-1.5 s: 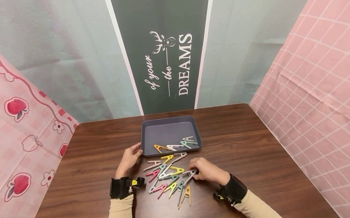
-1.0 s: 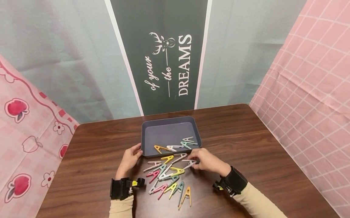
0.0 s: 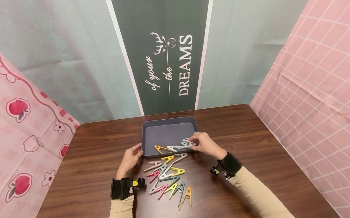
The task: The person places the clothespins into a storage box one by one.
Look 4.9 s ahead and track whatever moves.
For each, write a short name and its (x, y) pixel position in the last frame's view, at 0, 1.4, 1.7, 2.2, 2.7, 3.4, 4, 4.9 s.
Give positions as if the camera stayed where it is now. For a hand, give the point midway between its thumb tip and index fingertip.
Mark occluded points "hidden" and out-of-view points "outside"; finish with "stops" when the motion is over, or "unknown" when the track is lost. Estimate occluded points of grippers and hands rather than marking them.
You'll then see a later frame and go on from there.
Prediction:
light gray clothespin: (189, 144) (187, 134) (187, 134) (189, 137) stops
right hand: (193, 146) (193, 134) (193, 135) (190, 141) (188, 166) (192, 199) (192, 201) (192, 194)

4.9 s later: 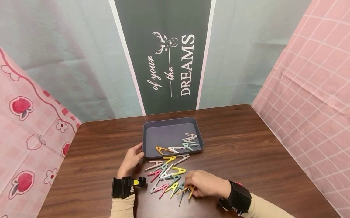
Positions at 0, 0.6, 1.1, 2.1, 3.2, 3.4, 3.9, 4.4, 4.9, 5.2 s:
orange clothespin: (189, 190) (187, 179) (182, 171) (163, 149) (152, 148) (152, 150) stops
right hand: (193, 194) (190, 182) (187, 173) (166, 154) (154, 153) (156, 152) (157, 152) (161, 151) (167, 158) (171, 169)

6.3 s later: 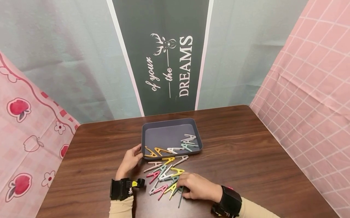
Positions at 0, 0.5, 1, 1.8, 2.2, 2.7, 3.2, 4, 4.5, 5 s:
dark teal clothespin: (180, 192) (181, 197) (180, 199) (175, 188) (173, 178) (171, 169) (169, 160) (170, 150) (169, 143) (169, 142)
right hand: (183, 195) (184, 201) (181, 204) (177, 191) (175, 182) (172, 172) (169, 165) (170, 153) (172, 144) (172, 144)

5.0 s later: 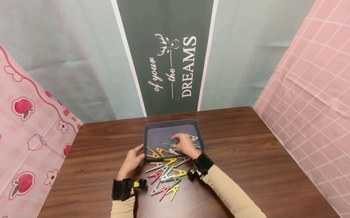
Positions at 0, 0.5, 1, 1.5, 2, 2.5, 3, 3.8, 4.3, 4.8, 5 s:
right hand: (174, 145) (176, 146) (178, 146) (178, 146) (179, 150) (179, 156) (180, 167) (179, 175) (178, 176) (180, 173) (179, 172)

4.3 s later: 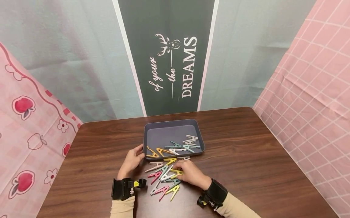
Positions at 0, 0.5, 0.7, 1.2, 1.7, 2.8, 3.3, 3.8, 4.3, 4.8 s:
yellow clothespin: (177, 173) (179, 171) (179, 169) (177, 166) (175, 160) (169, 148) (167, 143) (165, 142) stops
right hand: (177, 176) (179, 173) (179, 172) (177, 168) (174, 162) (169, 150) (167, 145) stops

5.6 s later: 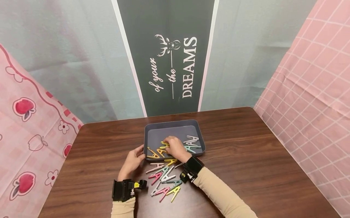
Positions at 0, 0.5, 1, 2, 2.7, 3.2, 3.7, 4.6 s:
pale pinkish-gray clothespin: hidden hidden hidden hidden (182, 162) (183, 164) (182, 165) (179, 170)
right hand: (167, 147) (168, 151) (170, 155) (178, 164) (185, 165) (186, 166) (186, 167) (183, 171)

